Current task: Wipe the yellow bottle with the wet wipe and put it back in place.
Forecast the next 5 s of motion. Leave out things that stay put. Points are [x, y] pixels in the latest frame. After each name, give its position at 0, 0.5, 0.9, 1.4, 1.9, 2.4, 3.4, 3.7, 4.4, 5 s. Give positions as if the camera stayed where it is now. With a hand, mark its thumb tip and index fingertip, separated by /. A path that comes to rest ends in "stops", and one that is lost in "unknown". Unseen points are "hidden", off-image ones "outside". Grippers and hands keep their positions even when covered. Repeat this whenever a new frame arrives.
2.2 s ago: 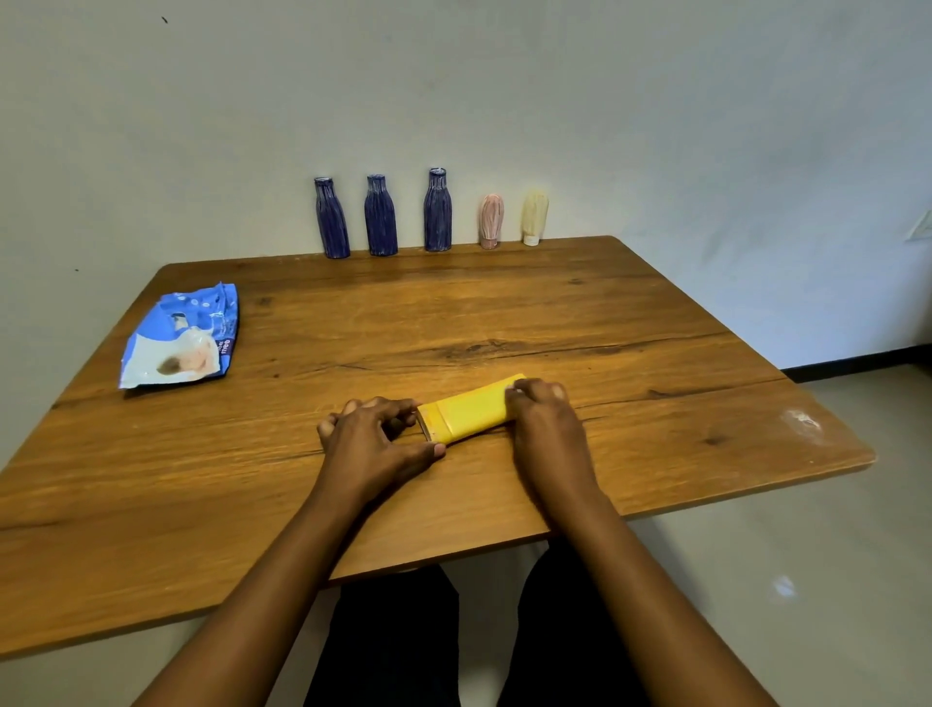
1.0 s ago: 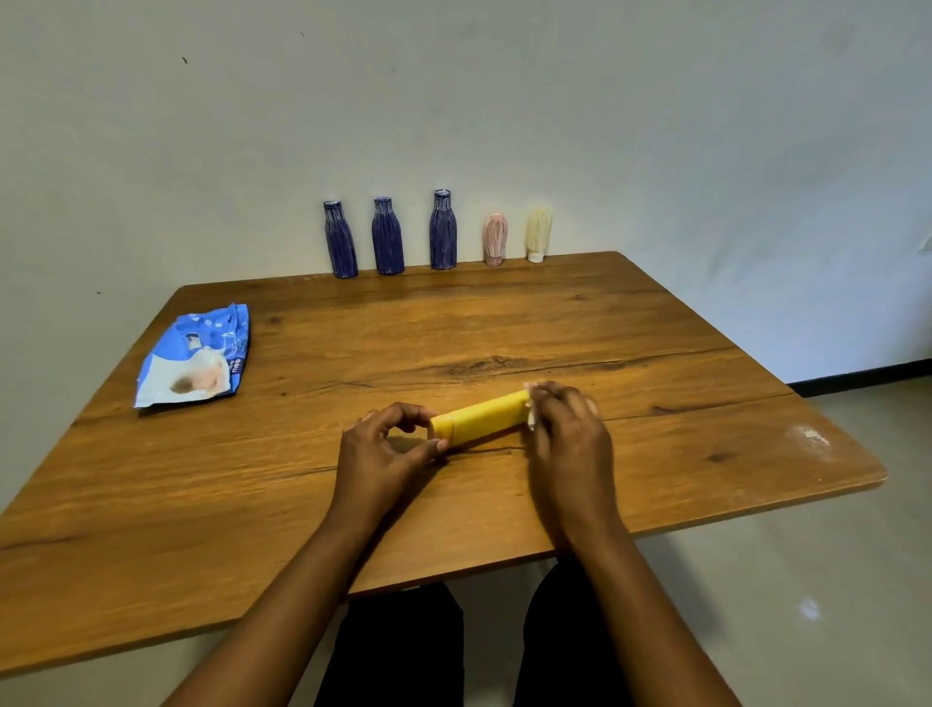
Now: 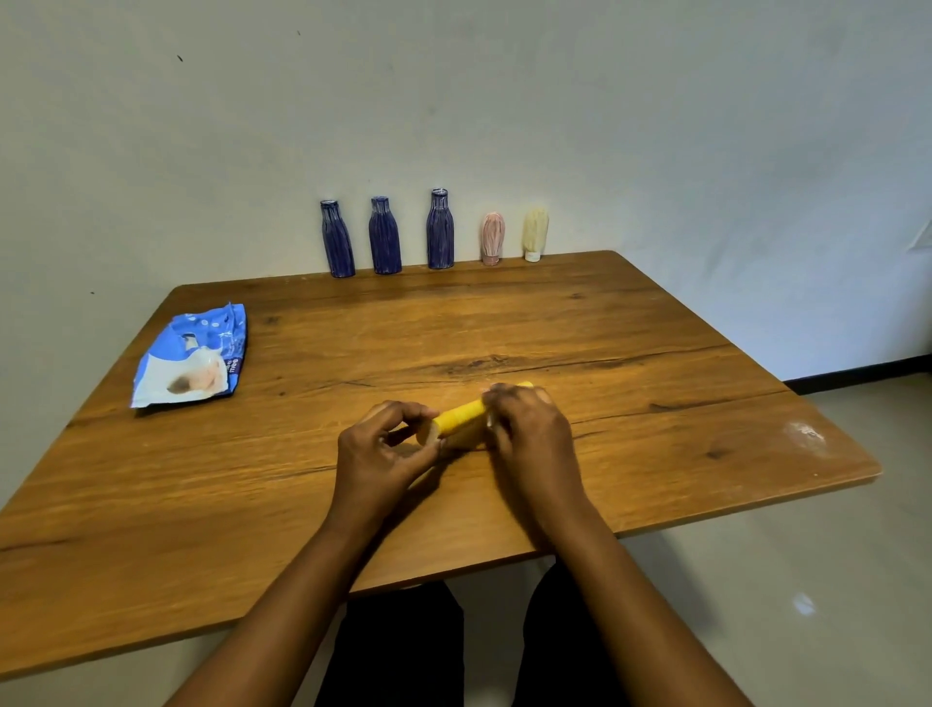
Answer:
yellow bottle: [473, 414] [481, 415] [481, 417] [492, 427] [481, 424] [481, 415] [481, 393] [487, 384] [508, 364] [557, 351]
crumpled white wet wipe: [489, 418] [521, 404] [520, 406] [549, 417] [483, 444] [521, 406] [556, 413] [553, 417] [563, 414] [625, 399]
left hand: [441, 443]/[436, 413] [448, 441]/[441, 412] [451, 445]/[445, 415] [464, 462]/[461, 445] [453, 454]/[451, 429] [449, 446]/[442, 419] [457, 372]/[469, 340] [480, 353]/[504, 329] [538, 351]/[463, 297] [568, 363]/[538, 342]
right hand: [494, 417]/[484, 389] [524, 402]/[514, 376] [525, 403]/[515, 377] [557, 415]/[544, 386] [486, 450]/[470, 412] [526, 406]/[514, 374] [564, 408]/[552, 383] [562, 412]/[552, 387] [571, 409]/[560, 387] [627, 401]/[627, 381]

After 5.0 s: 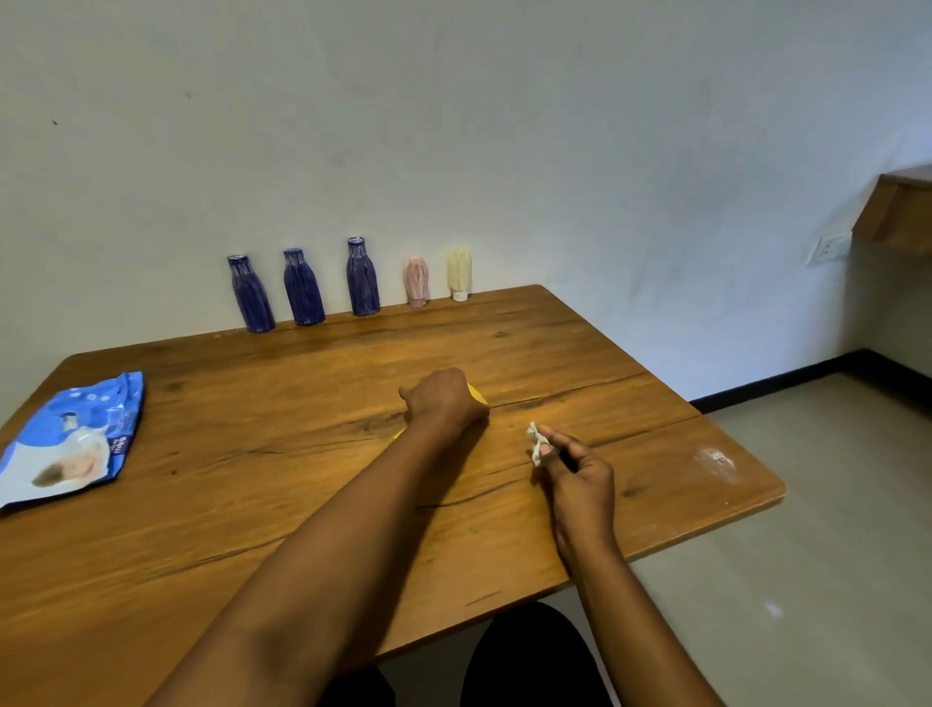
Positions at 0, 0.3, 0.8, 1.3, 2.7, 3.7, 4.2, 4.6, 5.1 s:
yellow bottle: [475, 396] [480, 399] [428, 429] [399, 448] [400, 444] [400, 441] [399, 439] [400, 443] [365, 444]
crumpled white wet wipe: [537, 445] [536, 443] [495, 386] [390, 388] [397, 387] [405, 420] [409, 390] [380, 378] [450, 413]
left hand: [486, 408]/[457, 388] [492, 416]/[463, 388] [451, 434]/[438, 371] [406, 431]/[396, 380] [411, 421]/[398, 378] [416, 426]/[398, 377] [411, 422]/[394, 378] [414, 421]/[394, 381] [348, 438]/[338, 382]
right hand: [540, 446]/[536, 426] [540, 444]/[538, 425] [502, 390]/[493, 361] [402, 393]/[376, 381] [405, 372]/[385, 368] [411, 406]/[383, 402] [414, 380]/[393, 372] [396, 365]/[376, 355] [462, 408]/[448, 402]

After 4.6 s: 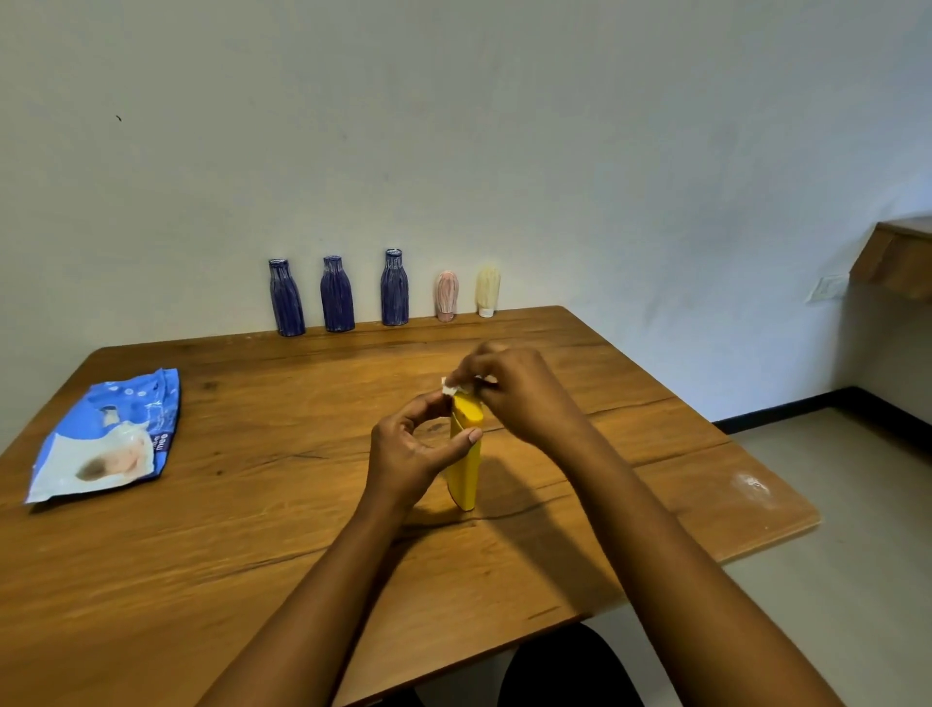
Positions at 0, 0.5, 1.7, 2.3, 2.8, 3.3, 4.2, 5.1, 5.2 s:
yellow bottle: [465, 453] [432, 452] [431, 441] [424, 442] [417, 435] [416, 438] [410, 431] [419, 442] [416, 435]
crumpled white wet wipe: [450, 388] [512, 426] [475, 407] [452, 389] [474, 384] [435, 406] [466, 409] [438, 399] [445, 417]
left hand: [484, 432]/[455, 392] [421, 446]/[405, 390] [450, 463]/[439, 414] [448, 458]/[435, 404] [441, 449]/[427, 394] [441, 451]/[426, 398] [434, 446]/[419, 392] [443, 461]/[428, 407] [440, 454]/[425, 405]
right hand: [467, 376]/[446, 365] [523, 422]/[511, 416] [487, 408]/[476, 390] [464, 388]/[451, 374] [483, 384]/[480, 366] [441, 413]/[433, 395] [478, 409]/[468, 398] [450, 398]/[432, 382] [455, 417]/[437, 401]

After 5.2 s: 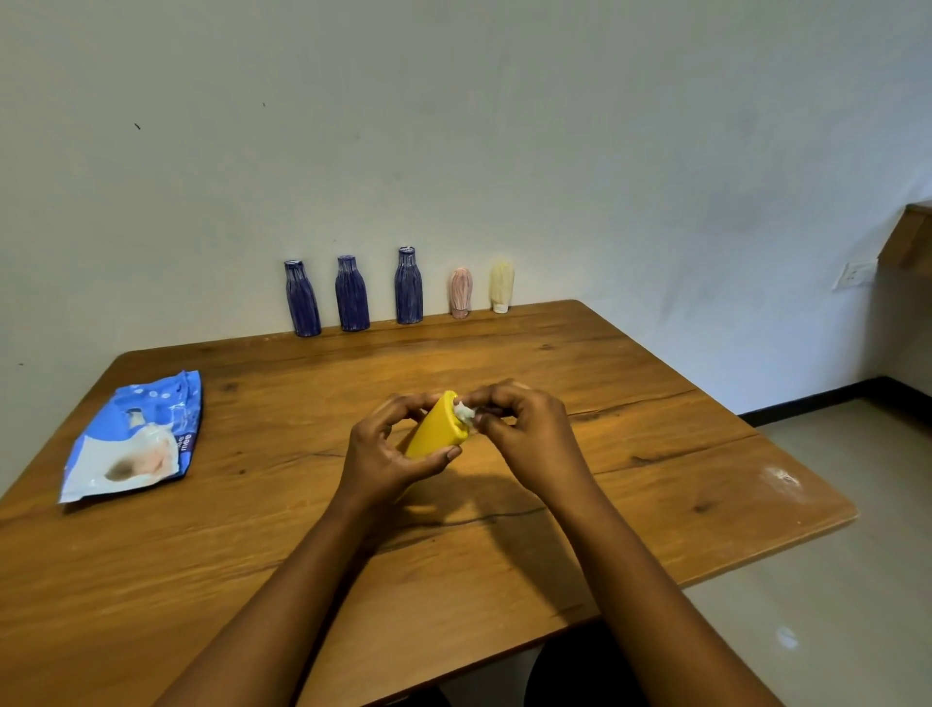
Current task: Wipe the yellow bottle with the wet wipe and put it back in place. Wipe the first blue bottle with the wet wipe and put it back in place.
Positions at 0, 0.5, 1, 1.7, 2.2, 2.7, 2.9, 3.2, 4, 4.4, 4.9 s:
yellow bottle: [435, 431] [428, 432] [432, 482] [409, 467] [344, 373] [235, 305] [250, 299] stops
crumpled white wet wipe: [465, 413] [458, 420] [496, 436] [506, 433] [489, 431] [395, 370] [393, 367] [394, 365] [393, 365] [394, 362] [416, 353]
left hand: [460, 450]/[444, 401] [452, 452]/[438, 400] [431, 513]/[467, 464] [452, 485]/[375, 459] [360, 404]/[309, 392] [268, 321]/[228, 320] [278, 311]/[239, 312] [274, 317]/[237, 319] [268, 324]/[242, 328] [271, 326]/[213, 306] [275, 258]/[309, 242]
right hand: [475, 413]/[455, 397] [468, 423]/[454, 406] [493, 443]/[490, 427] [509, 438]/[506, 422] [493, 433]/[489, 418] [398, 372]/[392, 360] [397, 369]/[391, 356] [400, 370]/[393, 358] [400, 368]/[394, 354] [399, 364]/[394, 350] [417, 357]/[417, 343]

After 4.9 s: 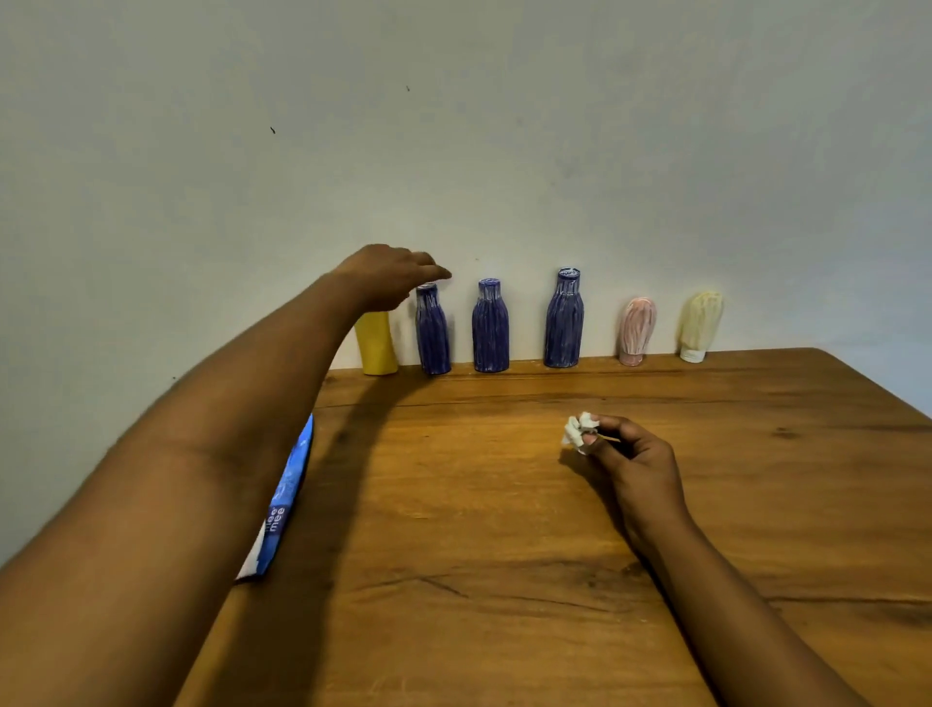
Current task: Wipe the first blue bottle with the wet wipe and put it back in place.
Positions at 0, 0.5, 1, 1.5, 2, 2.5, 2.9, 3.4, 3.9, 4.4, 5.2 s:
crumpled white wet wipe: [578, 431] [576, 432] [621, 491] outside outside outside outside outside outside outside hidden
slim blue bottle: [431, 331] [438, 330] [462, 444] outside outside outside outside outside outside outside outside
left hand: [406, 282]/[448, 262] [408, 292]/[428, 284] [380, 451]/[382, 414] outside outside outside outside outside outside outside outside
right hand: [580, 437]/[582, 416] [580, 439]/[579, 418] [625, 502]/[626, 473] outside outside outside outside outside outside outside outside

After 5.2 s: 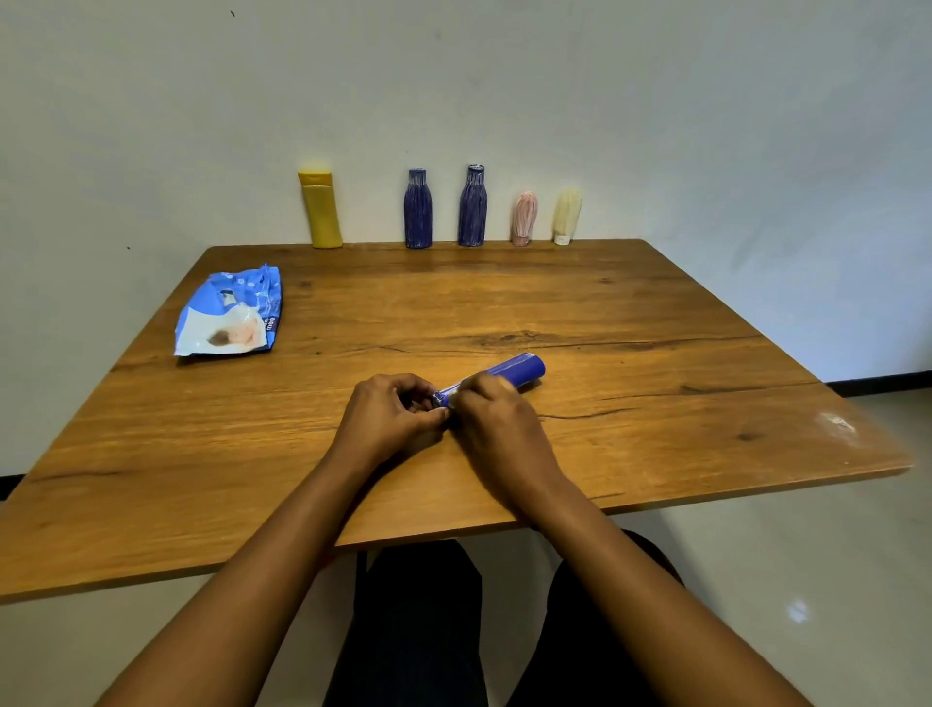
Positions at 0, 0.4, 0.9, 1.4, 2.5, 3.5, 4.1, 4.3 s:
right hand: [458, 416]/[450, 403] [467, 401]/[459, 393] [443, 420]/[432, 406] [463, 407]/[452, 388] [454, 417]/[441, 400] [461, 409]/[446, 386] [468, 415]/[455, 394] [534, 375]/[528, 365]

